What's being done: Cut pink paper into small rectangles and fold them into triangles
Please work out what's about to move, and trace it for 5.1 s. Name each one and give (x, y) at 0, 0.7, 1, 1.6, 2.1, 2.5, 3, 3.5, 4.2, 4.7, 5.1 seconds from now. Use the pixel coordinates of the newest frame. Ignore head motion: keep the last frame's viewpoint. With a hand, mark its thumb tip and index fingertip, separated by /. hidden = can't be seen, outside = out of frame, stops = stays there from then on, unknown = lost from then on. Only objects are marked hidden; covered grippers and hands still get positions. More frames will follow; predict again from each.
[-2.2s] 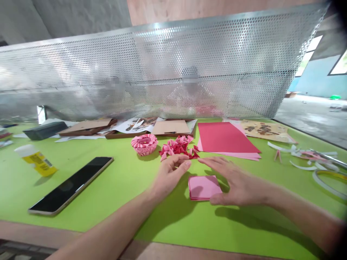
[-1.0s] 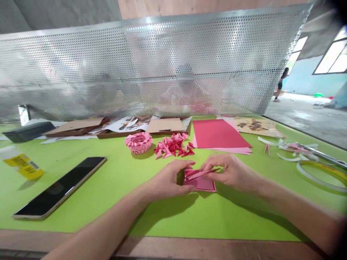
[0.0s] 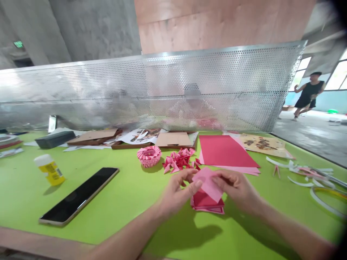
small light pink paper rectangle: (208, 184) (205, 177) (201, 172) (202, 182) (205, 182) (207, 185) (208, 187) (207, 187) (205, 178) (200, 191) (200, 191)
left hand: (201, 181)/(202, 179) (204, 180)/(206, 192) (201, 173)/(205, 183) (195, 180)/(199, 176) (196, 182)/(200, 182) (196, 185)/(203, 188) (196, 192)/(204, 191) (194, 194)/(204, 190) (200, 185)/(205, 183) (205, 184)/(206, 197) (205, 186)/(206, 195)
right hand: (212, 177)/(209, 186) (206, 179)/(208, 186) (207, 171)/(203, 180) (211, 179)/(204, 178) (217, 183)/(211, 185) (223, 187)/(215, 189) (223, 186)/(215, 190) (223, 189)/(217, 193) (205, 183)/(205, 184) (202, 196)/(204, 198) (199, 195)/(206, 200)

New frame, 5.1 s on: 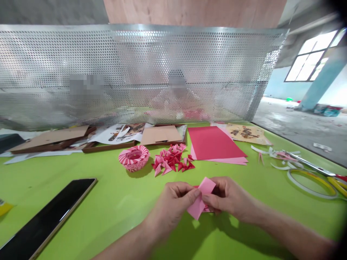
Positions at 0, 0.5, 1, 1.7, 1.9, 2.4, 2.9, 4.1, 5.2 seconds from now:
small light pink paper rectangle: (201, 198) (201, 199) (201, 199) (202, 202) (201, 201) (211, 205) (203, 194) (204, 204) (200, 195)
left hand: (206, 192)/(206, 200) (209, 196)/(207, 202) (210, 194)/(208, 204) (202, 197)/(198, 206) (203, 196)/(199, 204) (208, 199)/(207, 205) (205, 192)/(203, 204) (201, 194)/(202, 196) (209, 194)/(208, 201)
right hand: (200, 204)/(206, 206) (201, 206)/(207, 207) (202, 193)/(208, 194) (211, 172)/(212, 179) (203, 186)/(207, 193) (209, 189)/(217, 197) (202, 194)/(202, 195) (214, 204)/(199, 201) (200, 198)/(208, 203)

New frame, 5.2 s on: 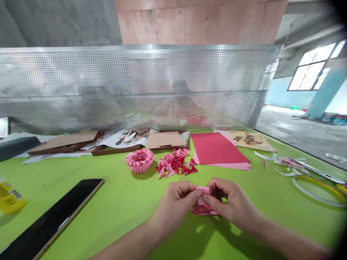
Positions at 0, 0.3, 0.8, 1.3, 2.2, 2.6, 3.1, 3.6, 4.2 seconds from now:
small light pink paper rectangle: (203, 194) (206, 200) (208, 205) (206, 206) (205, 189) (207, 186) (208, 170) (204, 177) (205, 178)
left hand: (210, 192)/(210, 199) (214, 197)/(215, 208) (210, 197)/(210, 217) (206, 198)/(206, 211) (210, 195)/(206, 212) (212, 193)/(209, 210) (210, 171)/(208, 170) (202, 176)/(202, 182) (201, 176)/(202, 188)
right hand: (202, 197)/(210, 203) (207, 196)/(215, 204) (209, 199)/(214, 207) (205, 197)/(210, 207) (204, 190)/(209, 199) (207, 186)/(208, 193) (209, 168)/(208, 175) (212, 174)/(206, 172) (210, 184)/(203, 171)

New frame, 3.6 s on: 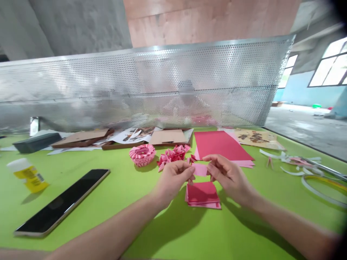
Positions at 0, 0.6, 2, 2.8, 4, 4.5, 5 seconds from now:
small light pink paper rectangle: (200, 170) (200, 170) (195, 169) (194, 173) (198, 175) (197, 176) (195, 176)
left hand: (197, 168)/(198, 175) (196, 168)/(196, 179) (195, 169)/(200, 175) (198, 174)/(199, 187) (204, 178)/(208, 190) (210, 179)/(208, 190) (208, 181)/(207, 187)
right hand: (207, 166)/(203, 165) (205, 176)/(199, 164) (203, 177)/(208, 187) (209, 187)/(202, 188) (204, 175)/(212, 182) (204, 177)/(211, 183) (202, 176)/(209, 182)

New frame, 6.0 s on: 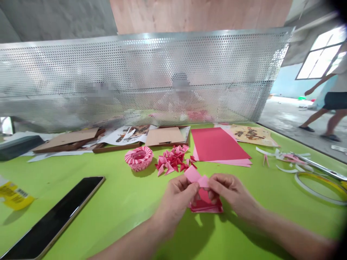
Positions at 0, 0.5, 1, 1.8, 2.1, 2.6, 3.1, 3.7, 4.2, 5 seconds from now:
small light pink paper rectangle: (197, 178) (205, 186) (207, 193) (205, 193) (205, 193) (205, 197) stops
left hand: (203, 184)/(206, 189) (202, 186)/(202, 193) (205, 189)/(205, 199) (206, 187)/(204, 197) (207, 188)/(207, 197) (206, 187)/(205, 197) (203, 185)/(203, 196) (205, 188)/(207, 197) (204, 189)/(204, 199) (206, 187)/(206, 197)
right hand: (208, 181)/(209, 194) (202, 192)/(203, 189) (204, 189)/(206, 188) (206, 191)/(205, 193) (207, 191)/(203, 189) (214, 196)/(202, 191) (218, 196)/(202, 192) (204, 188)/(201, 190) (204, 190)/(203, 194) (205, 186)/(208, 196)

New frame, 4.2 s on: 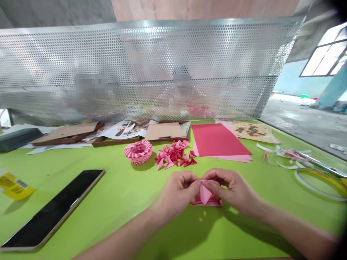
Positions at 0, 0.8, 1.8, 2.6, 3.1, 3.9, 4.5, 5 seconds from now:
small light pink paper rectangle: (205, 191) (204, 191) (204, 173) (202, 173) (201, 174) (200, 172) (203, 174) (204, 176)
left hand: (204, 183)/(203, 193) (205, 182)/(205, 191) (203, 176)/(203, 185) (206, 178)/(204, 188) (204, 179)/(203, 190) (204, 177)/(203, 190) (206, 178)/(201, 191) (209, 182)/(203, 193)
right hand: (204, 184)/(202, 188) (204, 180)/(207, 190) (205, 180)/(206, 183) (208, 180)/(206, 181) (209, 183)/(207, 185) (208, 183)/(207, 186) (207, 178)/(212, 185) (208, 179)/(213, 186)

